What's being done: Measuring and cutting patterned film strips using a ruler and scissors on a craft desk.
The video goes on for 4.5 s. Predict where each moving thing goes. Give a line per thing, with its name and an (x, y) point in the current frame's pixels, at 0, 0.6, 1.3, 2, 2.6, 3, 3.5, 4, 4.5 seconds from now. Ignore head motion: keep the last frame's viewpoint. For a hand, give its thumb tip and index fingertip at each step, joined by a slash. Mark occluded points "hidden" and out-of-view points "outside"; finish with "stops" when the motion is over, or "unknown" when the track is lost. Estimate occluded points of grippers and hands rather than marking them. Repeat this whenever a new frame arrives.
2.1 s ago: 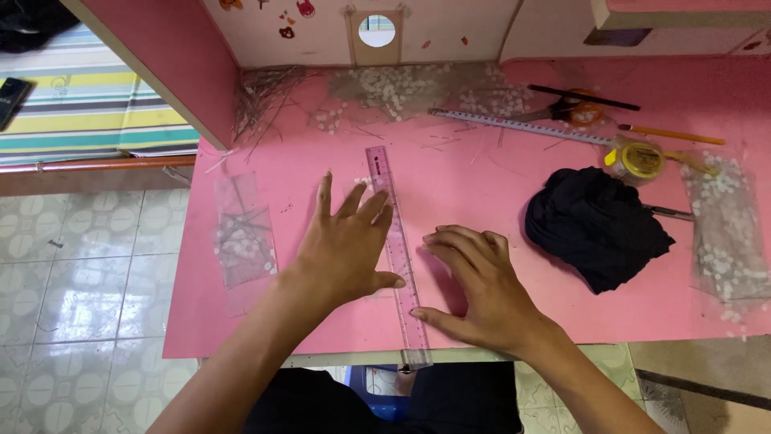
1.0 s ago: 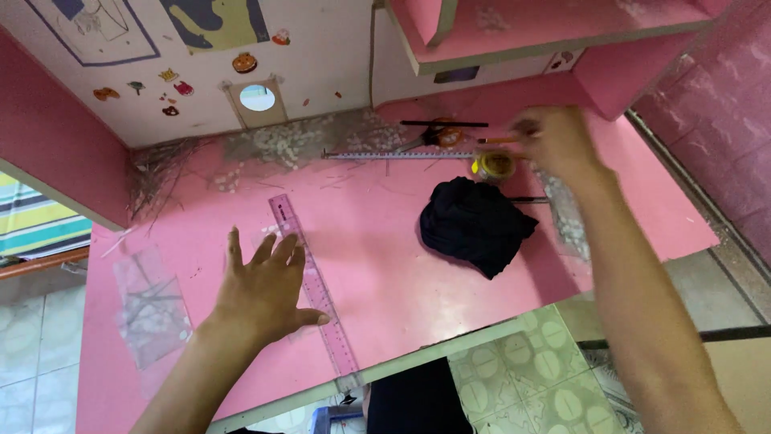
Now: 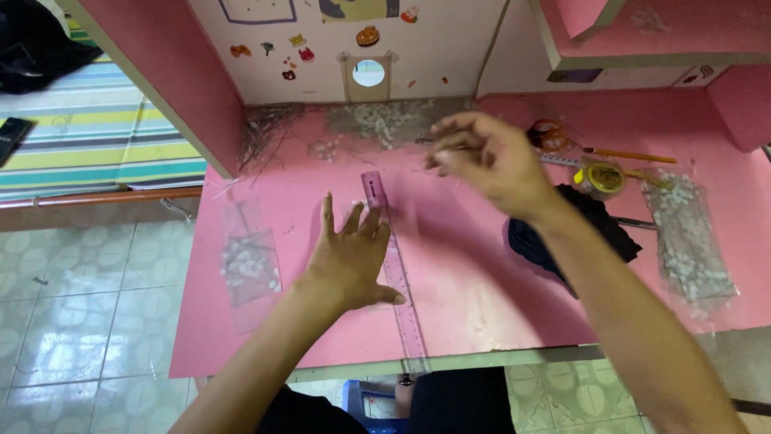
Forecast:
black pen: (455, 145) (415, 158) (412, 163) (418, 183) (446, 266) (453, 279) (455, 282) (426, 206) (415, 161)
right hand: (443, 156)/(442, 124) (392, 178)/(395, 175) (388, 180)/(390, 181) (394, 201)/(397, 202) (414, 281)/(416, 279) (421, 292)/(422, 292) (420, 292)/(421, 294) (396, 232)/(407, 236) (389, 177)/(393, 178)

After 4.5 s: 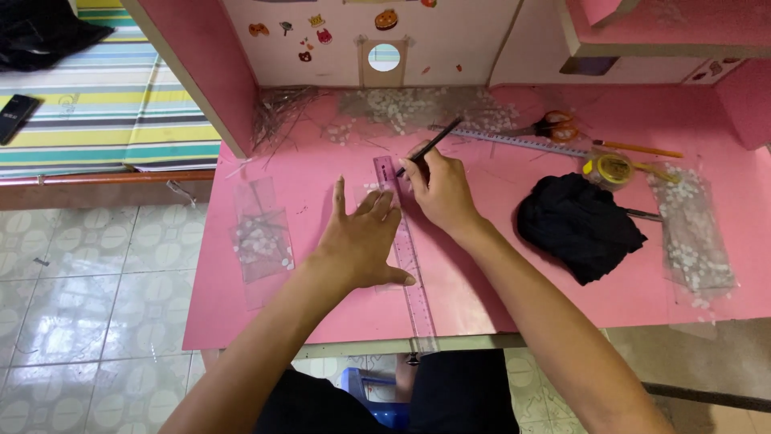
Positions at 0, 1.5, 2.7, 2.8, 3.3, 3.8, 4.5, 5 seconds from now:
pink transparent ruler: (406, 253) (337, 222) stops
black pen: (429, 146) (446, 160) stops
translucent film strip with white dots: (379, 229) (444, 237) (368, 102) (372, 106) (338, 97) (318, 64) (300, 67) (319, 65)
orange-handled scissors: (542, 128) (542, 128) (563, 140) (516, 144) (407, 148) (398, 159) (440, 134) (399, 167)
left hand: (413, 286)/(395, 211) (441, 215)/(451, 200) (391, 139)/(343, 81) (394, 144)/(345, 80) (356, 116)/(347, 97) (365, 134)/(325, 69) (358, 128)/(306, 67) (374, 138)/(324, 68)
right hand: (402, 161)/(406, 162) (481, 278)/(452, 250) (551, 171)/(556, 142) (498, 179)/(505, 136) (396, 165)/(392, 150) (402, 178)/(381, 165) (432, 148)/(420, 152) (395, 186)/(380, 173)

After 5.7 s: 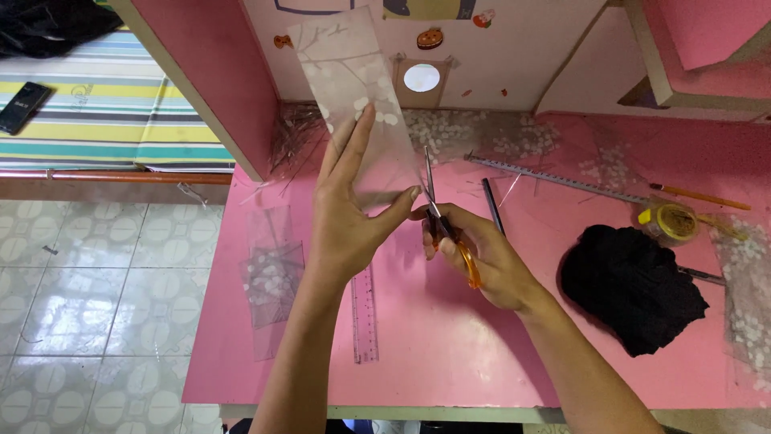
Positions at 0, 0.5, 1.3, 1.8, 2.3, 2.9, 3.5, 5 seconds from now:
right hand: (441, 237)/(415, 227) (441, 238)/(415, 234) (441, 242)/(417, 228) (440, 241)/(412, 224) (435, 239)/(411, 224) (433, 239)/(413, 228) (429, 242)/(412, 228) (426, 243)/(414, 229)

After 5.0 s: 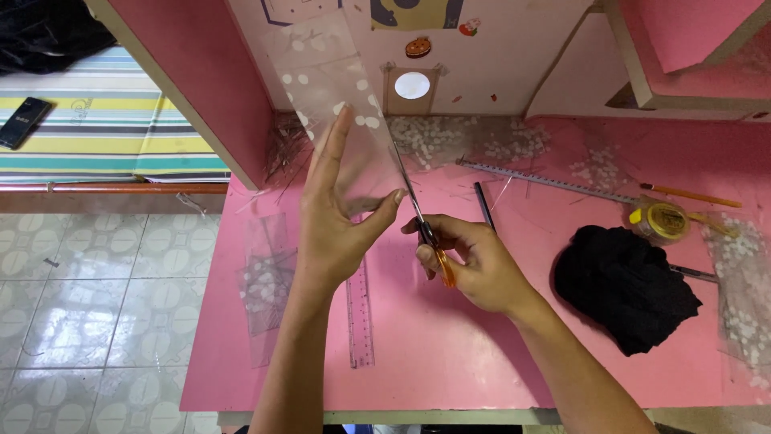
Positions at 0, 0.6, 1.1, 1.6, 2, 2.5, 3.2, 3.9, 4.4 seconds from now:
translucent film strip with white dots: (339, 111) (338, 111) (338, 111) (338, 111) (338, 110) (339, 110) (338, 128) (376, 146) (382, 154)
orange-handled scissors: (420, 219) (421, 219) (421, 220) (421, 220) (421, 220) (420, 220) (419, 226) (435, 228) (440, 225)
left hand: (397, 194)/(349, 110) (397, 193)/(347, 111) (396, 194)/(349, 111) (396, 195)/(347, 111) (396, 195)/(349, 111) (397, 194)/(347, 110) (360, 177)/(332, 125) (400, 197)/(371, 131) (404, 207)/(379, 136)
right hand: (416, 247)/(405, 234) (416, 249)/(406, 236) (415, 249)/(405, 237) (414, 249)/(405, 236) (415, 249)/(405, 236) (415, 249)/(405, 237) (415, 257)/(402, 242) (428, 252)/(408, 234) (435, 247)/(410, 229)

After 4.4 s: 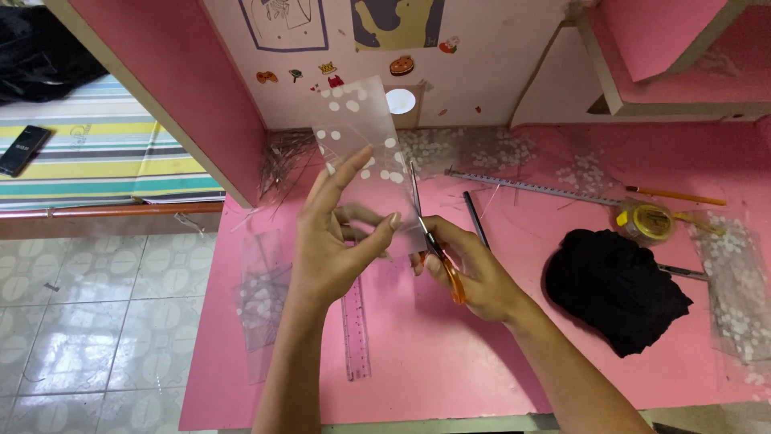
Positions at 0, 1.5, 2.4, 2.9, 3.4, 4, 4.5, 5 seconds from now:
left hand: (392, 220)/(365, 153) (400, 223)/(368, 153) (401, 221)/(366, 149) (403, 222)/(368, 150) (404, 221)/(368, 150) (404, 220)/(368, 149) (409, 221)/(369, 146) (411, 221)/(370, 146)

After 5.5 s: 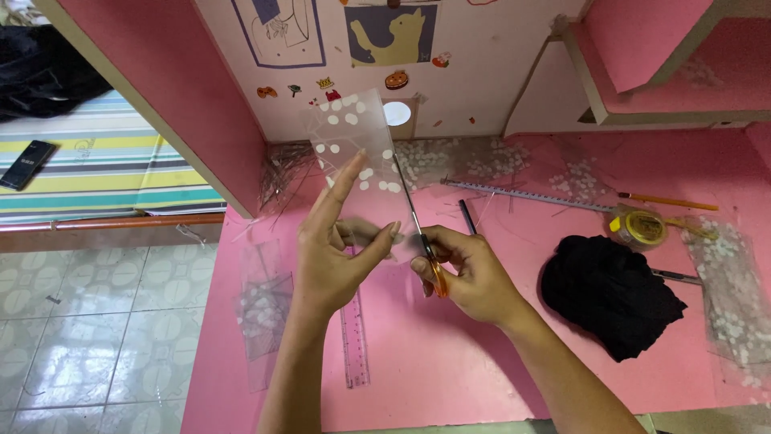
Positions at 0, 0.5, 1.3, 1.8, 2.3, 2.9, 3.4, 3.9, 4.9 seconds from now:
translucent film strip with white dots: (365, 180) (366, 181) (372, 222) (386, 226) stops
left hand: (405, 229)/(365, 156) (393, 221)/(367, 160) (375, 217)/(368, 173) (388, 226)/(380, 176) (388, 226)/(371, 169) (391, 226)/(365, 161) (396, 223)/(367, 157) stops
right hand: (414, 260)/(404, 250) (413, 263)/(404, 252) (409, 270)/(395, 249) (413, 261)/(396, 236) (408, 253)/(395, 236) (412, 256)/(400, 241) (414, 255)/(401, 238) (420, 260)/(406, 239) (413, 261)/(403, 244)

